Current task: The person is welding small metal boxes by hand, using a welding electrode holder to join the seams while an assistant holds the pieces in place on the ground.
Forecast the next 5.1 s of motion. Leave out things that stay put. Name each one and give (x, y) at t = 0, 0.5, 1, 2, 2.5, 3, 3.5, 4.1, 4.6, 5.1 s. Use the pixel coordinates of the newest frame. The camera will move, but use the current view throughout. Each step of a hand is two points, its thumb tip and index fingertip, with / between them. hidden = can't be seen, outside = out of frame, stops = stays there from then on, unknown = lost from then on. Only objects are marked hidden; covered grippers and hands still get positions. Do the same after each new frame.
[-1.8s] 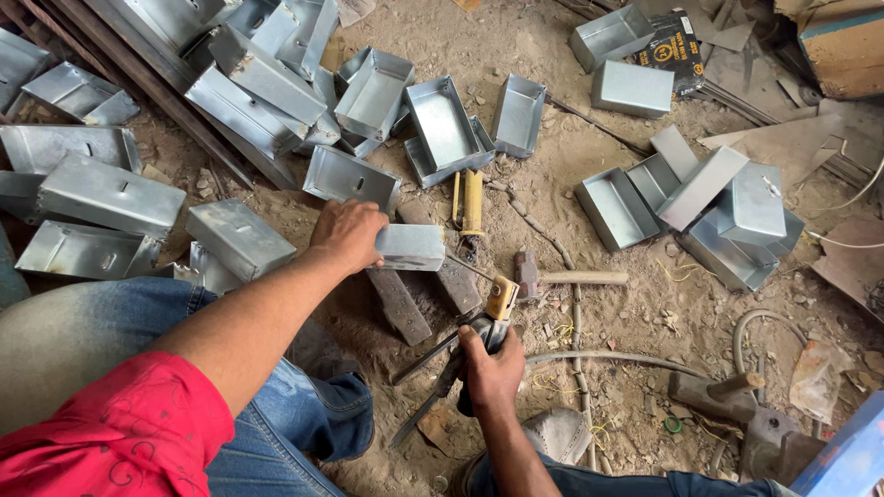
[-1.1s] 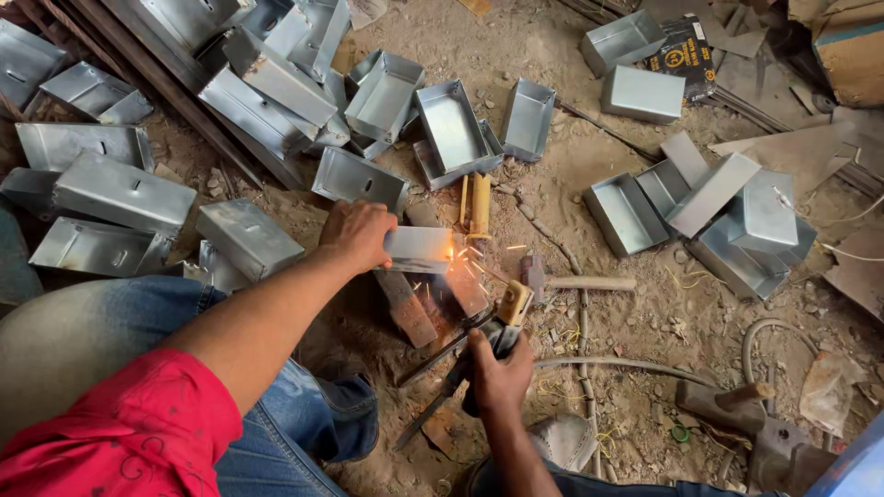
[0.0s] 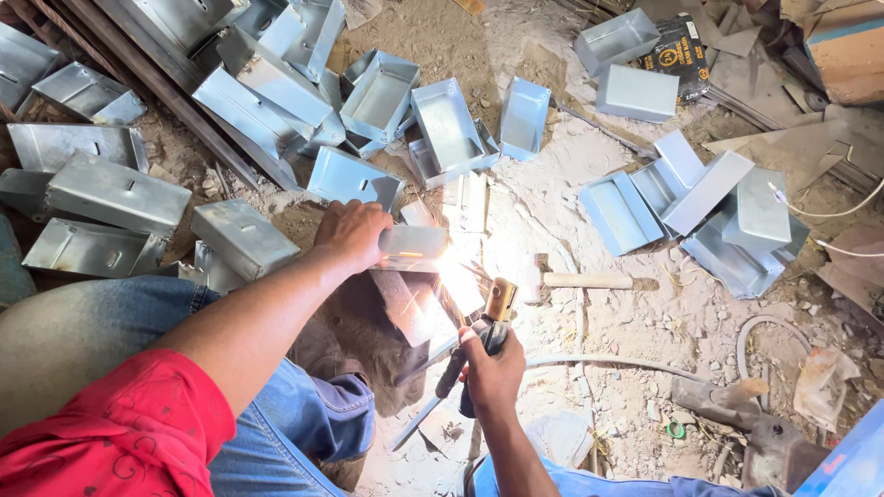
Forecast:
small galvanized metal box: (406, 248) (406, 248) (406, 250) (406, 249) (406, 250) (406, 250) (403, 251) (405, 252) (427, 215) (440, 212)
yellow and black welding electrode holder: (493, 322) (500, 324) (493, 325) (501, 328) (497, 324) (493, 325) (506, 325) (517, 315) (538, 315) (541, 317)
left hand: (383, 264)/(383, 238) (382, 268)/(383, 234) (382, 269)/(385, 232) (382, 267)/(381, 237) (382, 266)/(384, 233) (382, 269)/(383, 232) (378, 262)/(378, 238) (381, 273)/(387, 229) (397, 243)/(394, 194) (406, 239)/(402, 192)
right hand: (466, 330)/(474, 335) (469, 328)/(481, 335) (465, 332)/(477, 333) (471, 331)/(487, 334) (469, 328)/(481, 333) (463, 330)/(476, 334) (475, 328)/(488, 329) (485, 315)/(496, 324) (507, 306)/(514, 315) (511, 309)/(516, 320)

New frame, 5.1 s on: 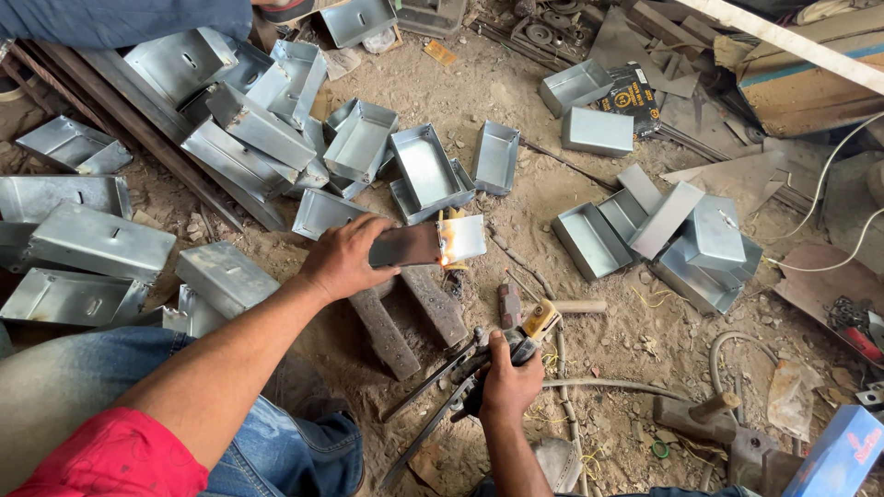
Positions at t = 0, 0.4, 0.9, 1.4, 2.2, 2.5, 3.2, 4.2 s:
small galvanized metal box: (425, 243) (419, 239) (367, 262) (385, 242) (376, 262) (380, 250) (378, 262) (375, 276)
left hand: (394, 270)/(388, 226) (392, 269)/(383, 230) (350, 277)/(356, 274) (387, 242)/(388, 241) (386, 265)/(374, 274) (423, 299)/(409, 234) (400, 260)/(390, 248) (435, 308)/(397, 238)
right hand: (497, 334)/(504, 345) (496, 336)/(502, 347) (502, 331)/(507, 341) (496, 330)/(503, 342) (483, 335)/(494, 344) stops

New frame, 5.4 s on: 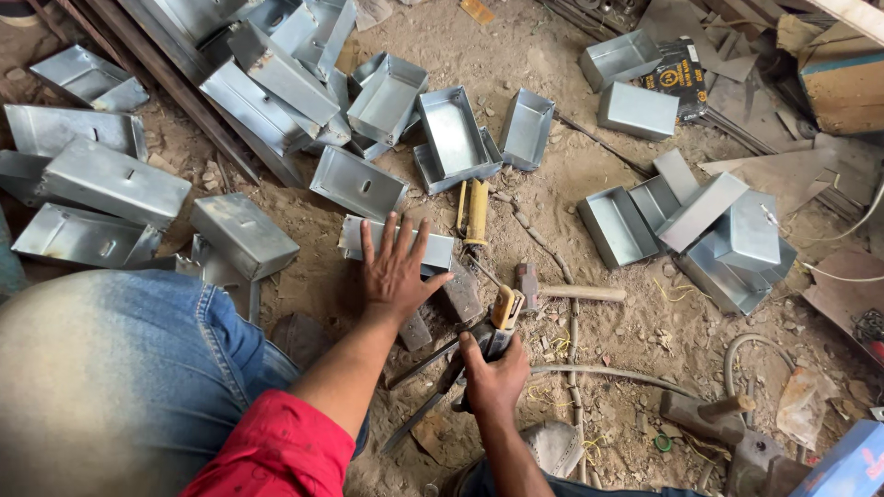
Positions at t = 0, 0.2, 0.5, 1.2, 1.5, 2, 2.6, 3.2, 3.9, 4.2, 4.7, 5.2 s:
left hand: (452, 275)/(421, 215) (452, 275)/(418, 222) (450, 274)/(418, 224) (449, 272)/(417, 223) (449, 273)/(418, 224) (450, 271)/(419, 221) (438, 270)/(421, 222) (449, 271)/(419, 222) (450, 274)/(418, 223) (447, 275)/(418, 225) (446, 279)/(418, 223) (441, 385)/(424, 330)

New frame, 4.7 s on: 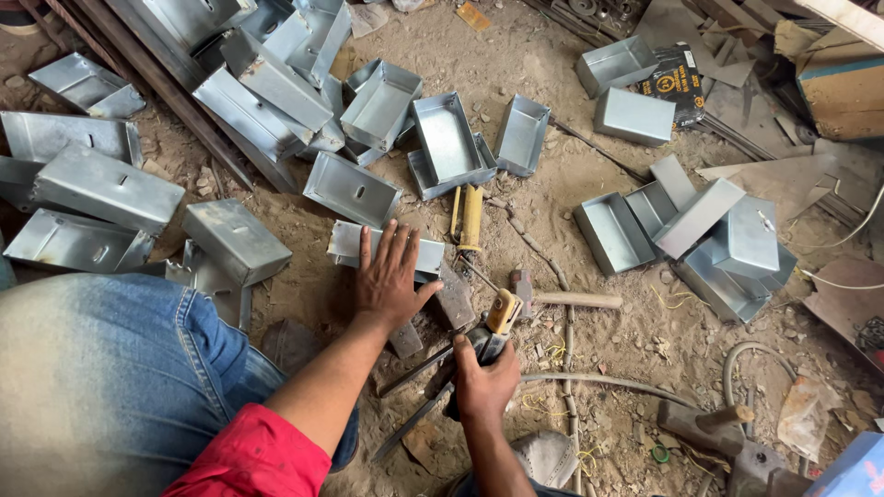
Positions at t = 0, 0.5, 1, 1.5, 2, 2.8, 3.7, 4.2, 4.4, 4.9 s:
left hand: (441, 281)/(412, 224) (431, 390)/(415, 333) (446, 395)/(424, 384) (437, 393)/(418, 388) (433, 394)/(426, 387) (387, 332)/(383, 261) (390, 335)/(385, 263) (395, 330)/(388, 260) (385, 325)/(384, 259) (385, 330)/(385, 264)

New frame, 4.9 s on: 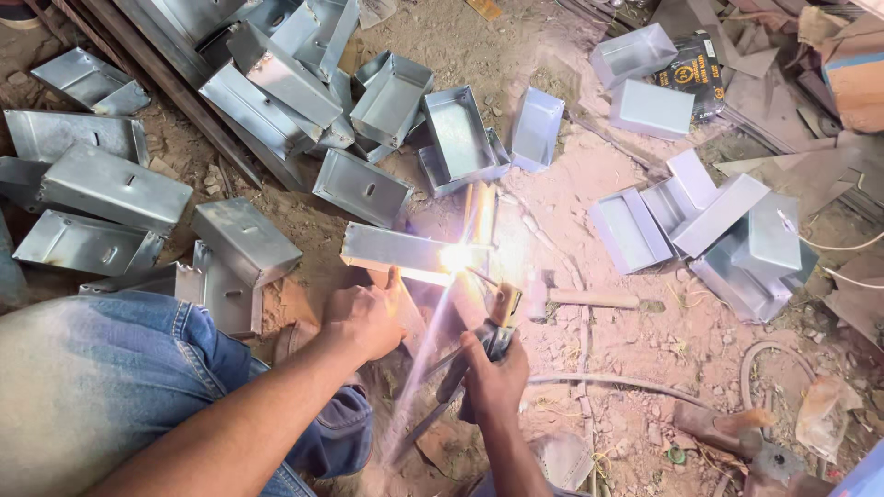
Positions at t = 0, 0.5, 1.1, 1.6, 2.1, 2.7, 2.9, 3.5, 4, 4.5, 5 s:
yellow and black welding electrode holder: (500, 329) (501, 329) (499, 331) (508, 333) (499, 340) (497, 342) (516, 341) (503, 342) (500, 341) (513, 334) (503, 315)
left hand: (389, 330)/(389, 262) (390, 332)/(389, 264) (401, 332)/(391, 264) (397, 331)/(390, 263) (390, 326)/(390, 259) (398, 329)/(390, 258) (392, 325)/(392, 259) (401, 331)/(392, 260) (404, 331)/(392, 261) (395, 330)/(394, 261) (407, 336)/(396, 265)
right hand: (468, 335)/(480, 339) (469, 335)/(481, 339) (469, 336)/(481, 338) (473, 338)/(487, 342) (466, 350)/(481, 351) (468, 354)/(480, 353) (483, 348)/(499, 349) (470, 347)/(483, 351) (471, 355)/(480, 354) (480, 339)/(491, 342) (474, 323)/(487, 327)

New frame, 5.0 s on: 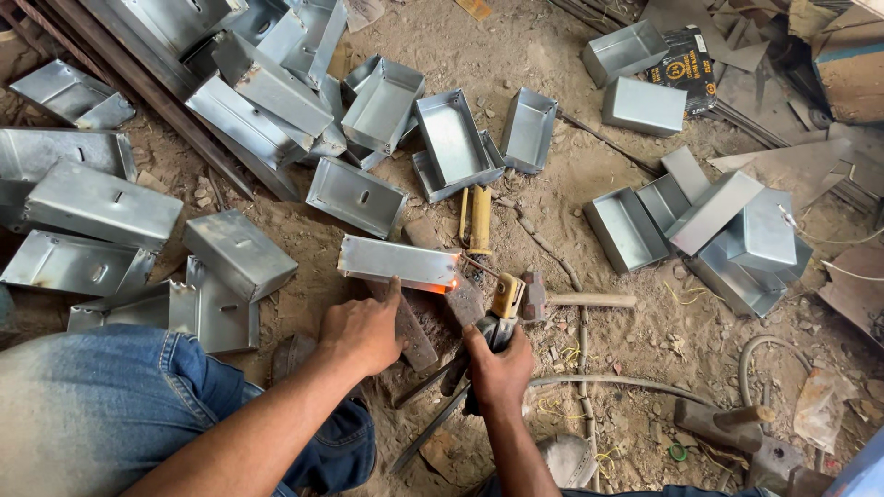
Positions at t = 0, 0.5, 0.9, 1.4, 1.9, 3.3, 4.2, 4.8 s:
small galvanized metal box: (398, 264) (400, 266) (400, 267) (401, 266) (400, 267) (392, 265) (392, 277) (410, 281)
yellow and black welding electrode holder: (500, 320) (501, 322) (501, 323) (504, 322) (501, 324) (534, 335) stops
left hand: (403, 346)/(390, 273) (403, 351)/(392, 280) (408, 349)/(394, 273) (400, 351)/(393, 277) (406, 352)/(395, 278) (386, 268)/(400, 257) (413, 310)/(412, 286) (402, 281)/(412, 269)
right hand: (472, 330)/(485, 333) (471, 331)/(484, 331) (473, 334)/(483, 330) (475, 330)/(486, 335) (472, 333)/(483, 333) (503, 329)/(509, 337) (500, 325)/(508, 336) (502, 330)/(515, 340)

